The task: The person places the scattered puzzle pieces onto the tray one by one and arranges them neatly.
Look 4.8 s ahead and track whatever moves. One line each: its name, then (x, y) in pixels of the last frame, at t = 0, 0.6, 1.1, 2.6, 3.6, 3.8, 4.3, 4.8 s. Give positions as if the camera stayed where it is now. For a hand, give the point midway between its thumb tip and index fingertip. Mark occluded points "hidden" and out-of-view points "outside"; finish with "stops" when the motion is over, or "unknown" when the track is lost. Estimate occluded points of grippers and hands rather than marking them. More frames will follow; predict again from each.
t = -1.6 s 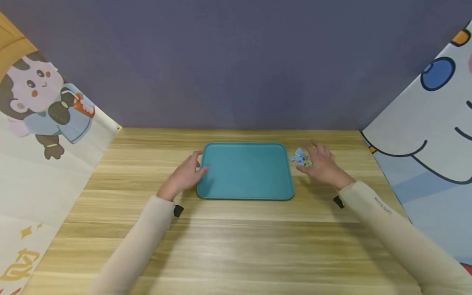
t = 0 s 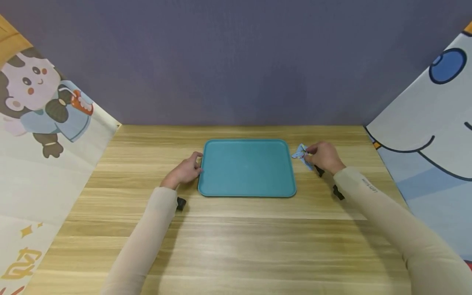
blue and yellow patterned puzzle piece: (306, 154) (284, 143) (251, 145) (218, 150) (220, 156) stops
right hand: (309, 155) (288, 148) (255, 150) (220, 156) (235, 147) (246, 144) (273, 142) (291, 145)

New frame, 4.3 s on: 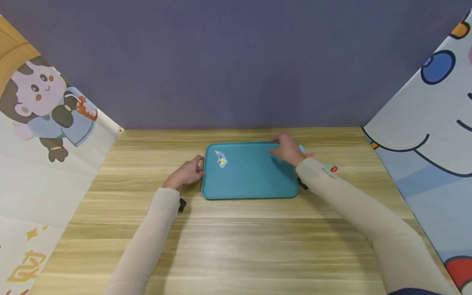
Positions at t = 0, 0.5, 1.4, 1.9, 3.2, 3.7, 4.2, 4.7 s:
small light blue puzzle piece: hidden hidden (296, 157) (296, 155) (257, 151) (238, 158) (234, 156) (235, 157)
right hand: (273, 146) (291, 149) (304, 156) (304, 155) (262, 151) (243, 157) (238, 156) (243, 155)

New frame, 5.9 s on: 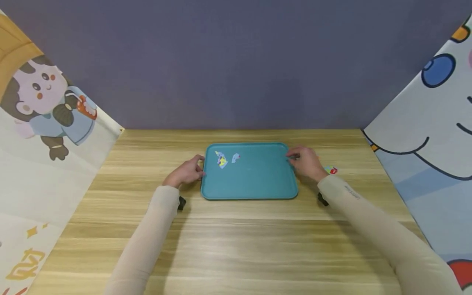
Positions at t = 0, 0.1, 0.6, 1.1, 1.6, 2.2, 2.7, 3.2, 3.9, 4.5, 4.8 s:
small orange puzzle piece: hidden hidden hidden hidden (309, 158) (312, 159) (313, 158) (312, 158) (287, 151) (265, 154) (256, 157)
right hand: (291, 159) (295, 158) (309, 162) (312, 163) (314, 159) (316, 159) (318, 156) (316, 156) (289, 152) (269, 156) (258, 158)

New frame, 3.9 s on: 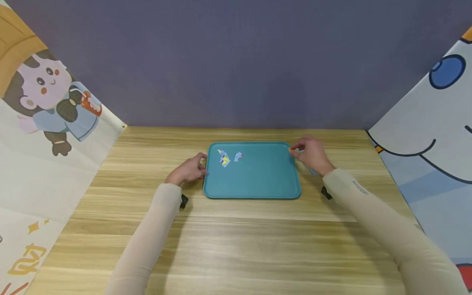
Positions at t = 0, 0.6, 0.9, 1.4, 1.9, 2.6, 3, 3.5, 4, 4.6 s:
small orange puzzle piece: (291, 151) (269, 154) (259, 156) (249, 160) stops
right hand: (293, 152) (272, 155) (261, 157) (250, 160) (249, 160) (265, 150) (283, 146) (303, 149) (311, 166) (311, 168)

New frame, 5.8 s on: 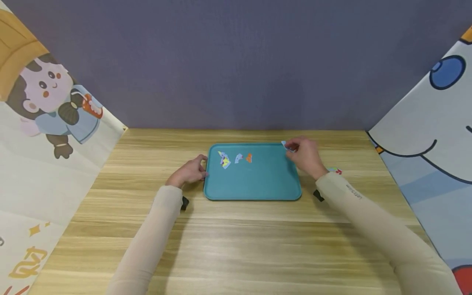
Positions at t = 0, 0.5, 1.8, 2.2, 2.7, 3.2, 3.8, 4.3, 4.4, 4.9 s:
light blue strip puzzle piece: (285, 144) (266, 154) (259, 155) stops
right hand: (289, 149) (270, 156) (260, 156) (269, 151) (291, 151) (311, 151) (313, 157) (305, 157) stops

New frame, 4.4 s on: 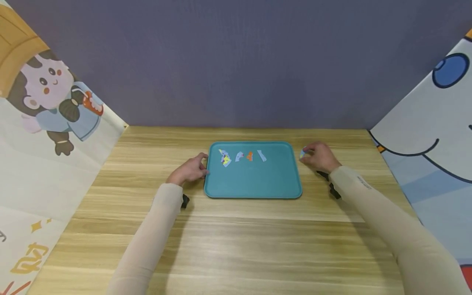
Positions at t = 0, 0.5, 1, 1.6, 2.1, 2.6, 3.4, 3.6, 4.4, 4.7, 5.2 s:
curved blue puzzle piece with yellow tip: (303, 153) (304, 153) (303, 154) (297, 139) (276, 150) (270, 155) (273, 157) stops
right hand: (306, 156) (306, 154) (307, 157) (302, 144) (281, 154) (274, 157) (288, 153) (305, 156) (326, 175) (327, 177) (322, 174)

